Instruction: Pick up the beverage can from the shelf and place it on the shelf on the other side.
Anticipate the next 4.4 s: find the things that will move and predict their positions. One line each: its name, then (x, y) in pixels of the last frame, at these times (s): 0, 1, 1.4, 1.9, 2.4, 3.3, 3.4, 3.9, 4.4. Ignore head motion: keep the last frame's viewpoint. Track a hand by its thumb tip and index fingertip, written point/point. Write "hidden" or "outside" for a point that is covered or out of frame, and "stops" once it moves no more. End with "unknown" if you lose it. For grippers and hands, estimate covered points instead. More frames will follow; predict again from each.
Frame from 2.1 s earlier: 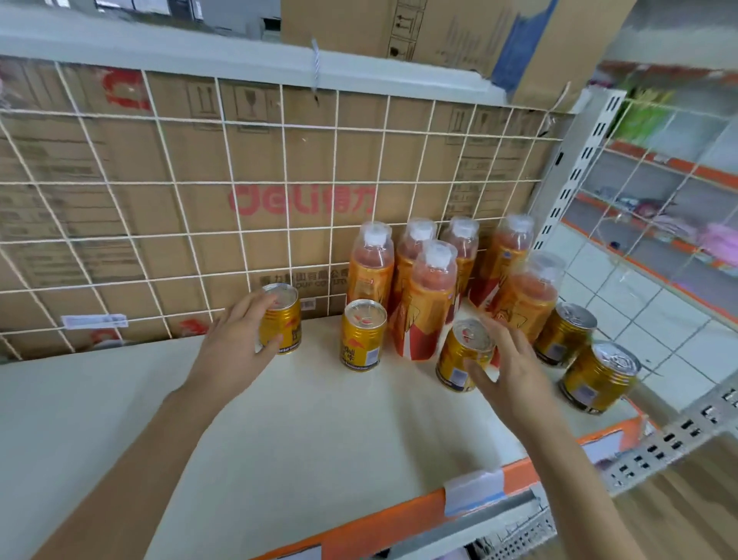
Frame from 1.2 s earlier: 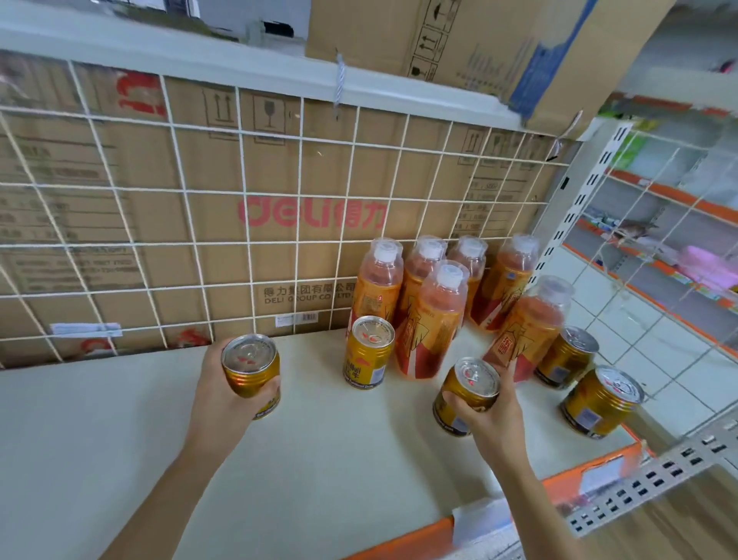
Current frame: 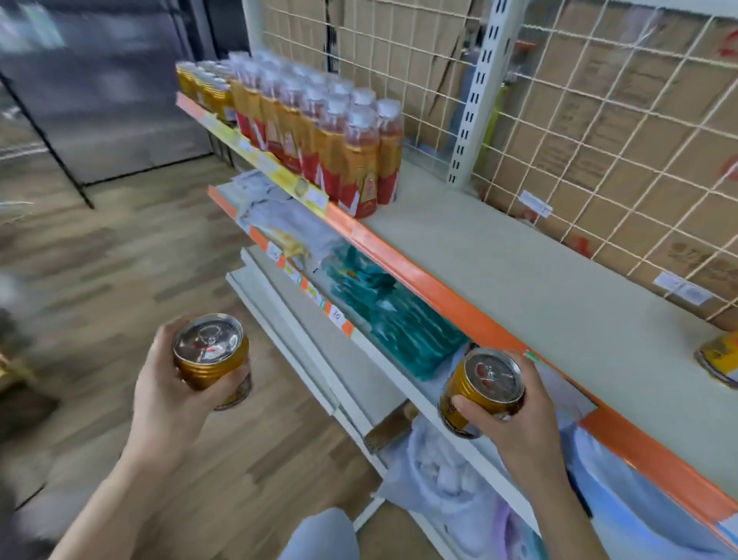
gold beverage can: (213, 359) outside (29, 150) (62, 99) (88, 38) (213, 9) (220, 13) (237, 47) (237, 51)
gold beverage can: (482, 391) (181, 198) (173, 141) (174, 105) (165, 51) (255, 38) (262, 48) (265, 75) (265, 81)
left hand: (260, 375)/(216, 323) (26, 228)/outside (63, 171)/(35, 148) (88, 119)/(70, 104) (110, 60)/(107, 44) (233, 27)/(233, 9) (238, 29)/(240, 13) (251, 67)/(257, 56) (252, 63)/(262, 63)
right hand: (444, 403)/(476, 359) (171, 216)/(200, 189) (165, 159)/(184, 139) (170, 121)/(185, 104) (162, 66)/(184, 52) (259, 46)/(275, 33) (266, 57)/(281, 46) (265, 87)/(283, 82) (263, 86)/(290, 89)

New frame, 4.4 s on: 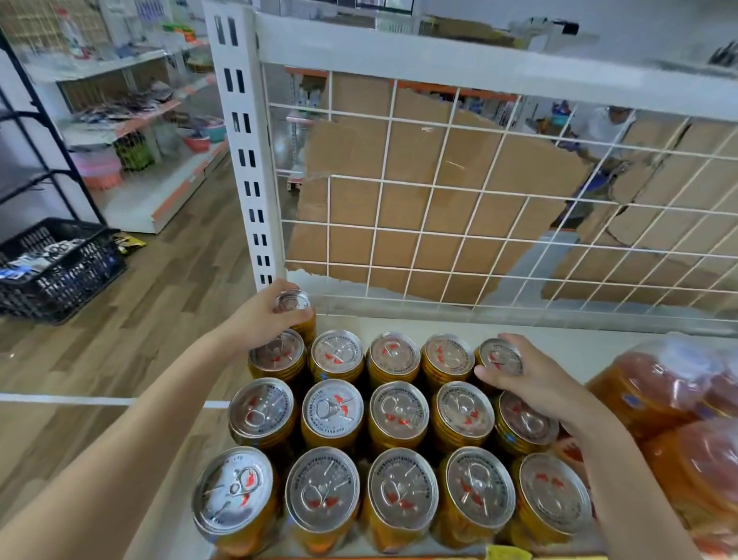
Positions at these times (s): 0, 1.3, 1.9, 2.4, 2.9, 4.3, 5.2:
left hand: (314, 308)/(303, 286) outside/(536, 557) outside outside outside outside outside
right hand: (469, 369)/(491, 332) outside unknown

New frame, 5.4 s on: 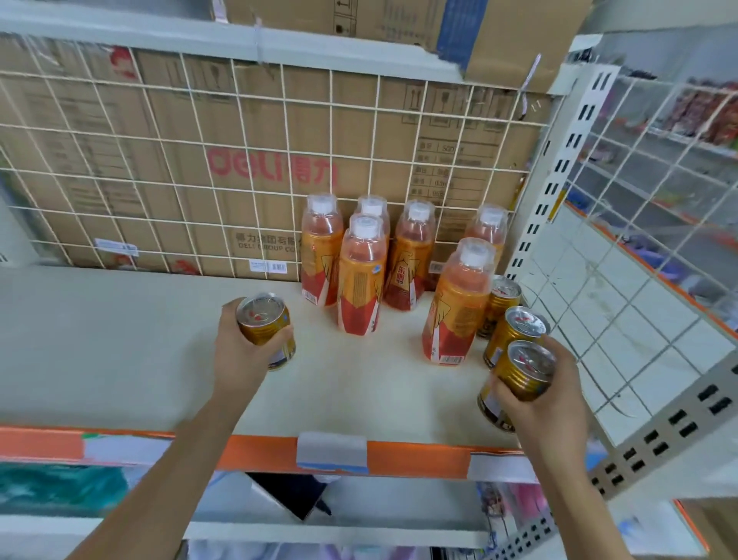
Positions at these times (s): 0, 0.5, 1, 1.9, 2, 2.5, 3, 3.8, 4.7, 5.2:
gold beverage can: (266, 329) outside hidden hidden hidden hidden hidden outside outside outside
gold beverage can: (518, 383) (324, 416) outside outside outside outside outside outside outside outside
left hand: (290, 329)/(253, 299) outside unknown
right hand: (490, 379)/(534, 335) (294, 425)/(339, 347) outside outside outside outside outside outside outside outside

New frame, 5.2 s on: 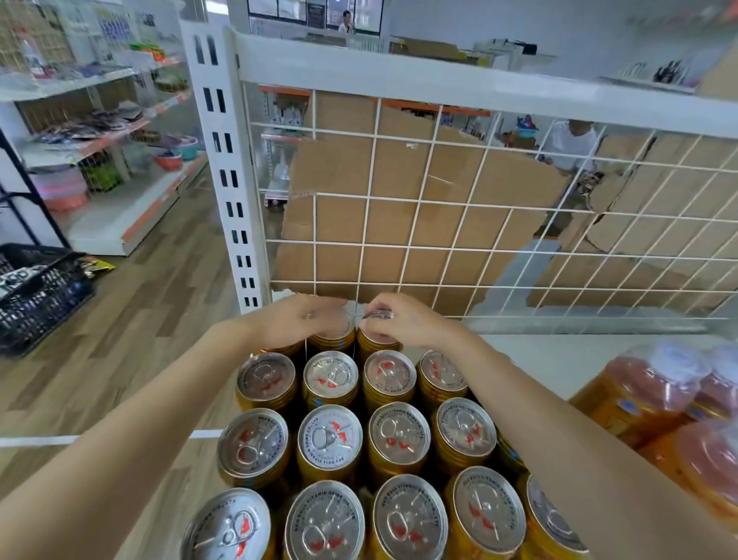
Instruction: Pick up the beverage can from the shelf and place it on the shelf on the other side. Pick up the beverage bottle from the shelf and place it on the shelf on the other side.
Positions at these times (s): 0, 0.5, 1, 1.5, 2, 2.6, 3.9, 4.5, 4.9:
left hand: (355, 323)/(345, 302) (339, 335)/(338, 293) (389, 489)/(365, 406) outside outside outside outside outside outside
right hand: (356, 323)/(362, 311) (400, 330)/(411, 286) (665, 550)/(638, 461) outside unknown

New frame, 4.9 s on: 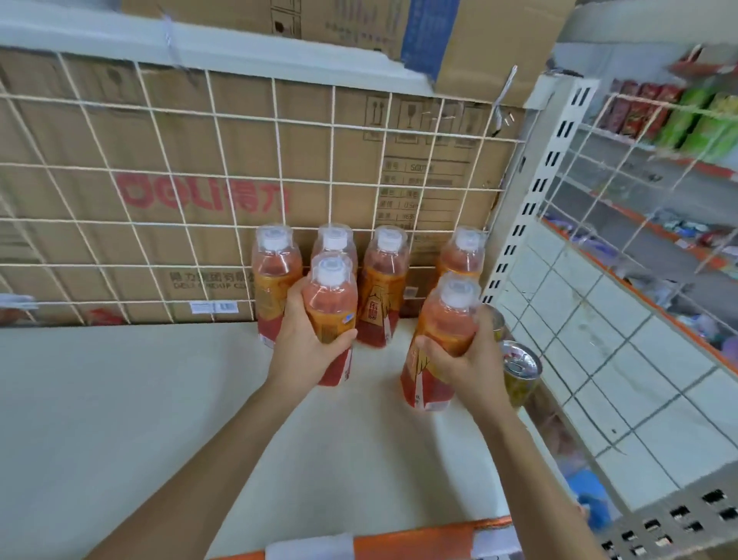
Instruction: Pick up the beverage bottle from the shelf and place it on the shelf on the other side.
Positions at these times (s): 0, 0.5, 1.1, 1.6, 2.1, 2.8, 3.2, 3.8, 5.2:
orange drink bottle with clear cap: (330, 320) (248, 371) outside outside outside hidden hidden hidden outside
orange drink bottle with clear cap: (441, 343) (395, 360) (160, 393) outside outside hidden hidden hidden outside
left hand: (358, 332)/(313, 276) (280, 383)/(222, 324) outside outside unknown
right hand: (418, 339)/(449, 302) (369, 369)/(399, 314) (108, 417)/(155, 340) outside outside unknown

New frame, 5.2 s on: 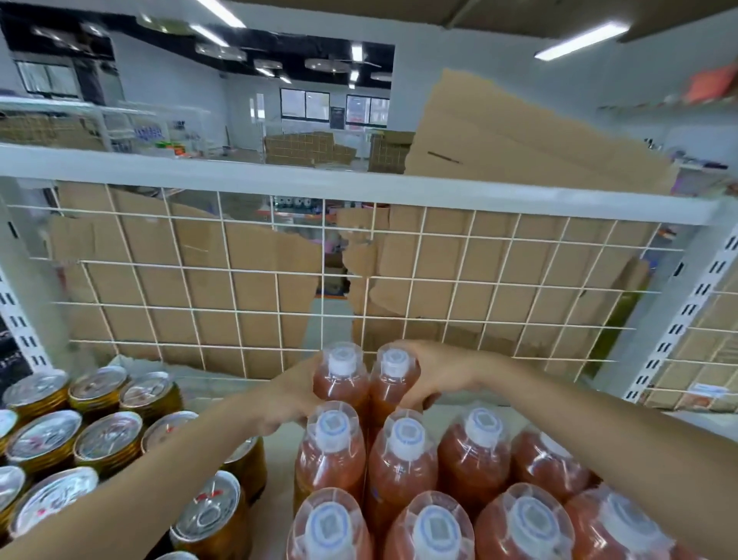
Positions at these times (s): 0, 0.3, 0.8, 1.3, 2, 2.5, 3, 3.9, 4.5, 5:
left hand: (354, 417)/(361, 364) (365, 399)/(365, 373) (359, 382)/(340, 354) outside/(507, 516) outside outside outside outside outside outside
right hand: (397, 412)/(375, 366) (384, 390)/(380, 382) (410, 366)/(419, 342) outside unknown

